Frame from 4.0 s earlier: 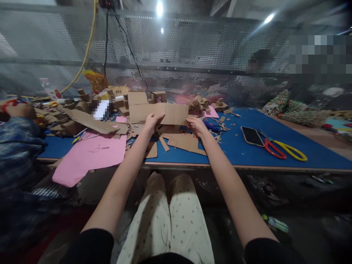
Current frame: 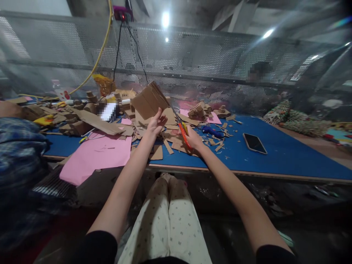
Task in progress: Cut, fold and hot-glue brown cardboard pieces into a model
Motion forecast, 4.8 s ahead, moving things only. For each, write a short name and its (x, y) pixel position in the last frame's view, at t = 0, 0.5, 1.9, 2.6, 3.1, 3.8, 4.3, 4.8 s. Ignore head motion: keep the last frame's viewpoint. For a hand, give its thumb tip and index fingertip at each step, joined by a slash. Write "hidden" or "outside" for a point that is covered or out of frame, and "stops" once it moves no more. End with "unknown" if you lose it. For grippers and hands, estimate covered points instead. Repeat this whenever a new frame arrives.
creased brown cardboard strip: (150, 101) (160, 88) (164, 93) (163, 92) (164, 92) (164, 94) (164, 94) (168, 94)
scissors with red and yellow handles: (182, 130) (184, 125) (186, 126) (187, 125) (188, 125) (188, 125) (189, 125) (192, 125)
left hand: (161, 107)/(161, 110) (168, 99)/(170, 97) (168, 101)/(172, 101) (170, 99)/(173, 101) (171, 102)/(174, 101) (172, 101)/(174, 103) (175, 101)/(175, 105) (181, 104)/(181, 108)
right hand: (178, 132)/(182, 131) (181, 129)/(180, 130) (188, 129)/(180, 133) (190, 127)/(183, 134) (192, 127)/(180, 133) (189, 128)/(183, 135) (186, 128)/(186, 136) (192, 124)/(184, 134)

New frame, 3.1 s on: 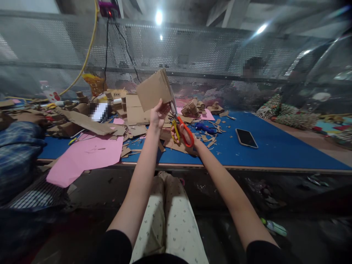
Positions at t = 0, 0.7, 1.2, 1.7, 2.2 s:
left hand: (161, 100)/(163, 99) (162, 99)/(163, 101) (164, 99)/(164, 102) (171, 102)/(171, 106) (173, 103)/(172, 107)
right hand: (182, 124)/(172, 131) (179, 125)/(175, 132) (176, 125)/(177, 133) (181, 121)/(175, 131) (180, 122)/(179, 132)

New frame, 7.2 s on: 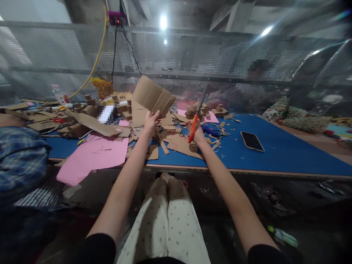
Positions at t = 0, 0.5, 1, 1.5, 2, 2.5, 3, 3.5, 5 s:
scissors with red and yellow handles: (196, 120) (185, 122) (185, 123) stops
left hand: (162, 110)/(158, 110) (154, 106)/(154, 110) (152, 106)/(153, 109) (152, 108)/(154, 110) stops
right hand: (186, 122)/(189, 122) (180, 127)/(188, 123) (180, 128)/(187, 123) (180, 128)/(187, 124) (180, 130)/(187, 129) (178, 130)/(187, 131) stops

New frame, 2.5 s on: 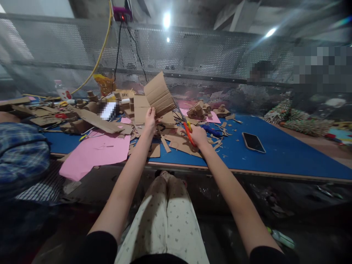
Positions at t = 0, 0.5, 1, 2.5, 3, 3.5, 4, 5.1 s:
scissors with red and yellow handles: (186, 125) (186, 124) (188, 123) (186, 124) (187, 123) (187, 124) (187, 124) (192, 120)
left hand: (155, 106)/(157, 108) (155, 106)/(158, 108) (156, 107)/(159, 108) (156, 108)/(158, 109) (157, 106)/(158, 110) (158, 106)/(159, 110) (158, 106)/(159, 110) (164, 113)/(162, 112)

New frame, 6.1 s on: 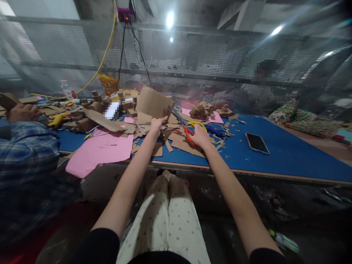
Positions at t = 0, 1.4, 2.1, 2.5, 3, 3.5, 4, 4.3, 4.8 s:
left hand: (169, 116)/(166, 116) (164, 111)/(163, 109) (163, 108)/(163, 108) (162, 107)/(162, 109) (162, 108)/(162, 109) (164, 111)/(163, 111) (164, 113)/(164, 111) (164, 112)/(164, 110) (160, 109)/(160, 112)
right hand: (183, 133)/(193, 127) (187, 131)/(195, 127) stops

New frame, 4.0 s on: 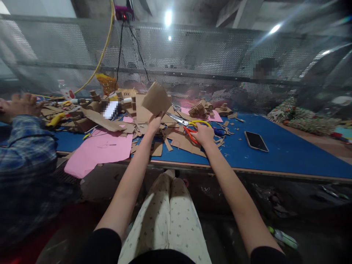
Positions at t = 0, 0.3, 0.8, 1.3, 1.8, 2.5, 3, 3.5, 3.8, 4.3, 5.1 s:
creased brown cardboard strip: (157, 100) (155, 100) (153, 104) (153, 105) (153, 105) (153, 103) (152, 103) (154, 103) (153, 105) (153, 108) (155, 105)
left hand: (163, 112)/(163, 110) (163, 111)/(163, 109) (159, 109)/(160, 111) (157, 109)/(160, 109) (157, 109)/(159, 110) (160, 108)/(160, 113) (164, 110)/(162, 112) (166, 114)/(165, 113) (167, 114)/(166, 113) (169, 115)/(170, 117) (166, 113)/(167, 114)

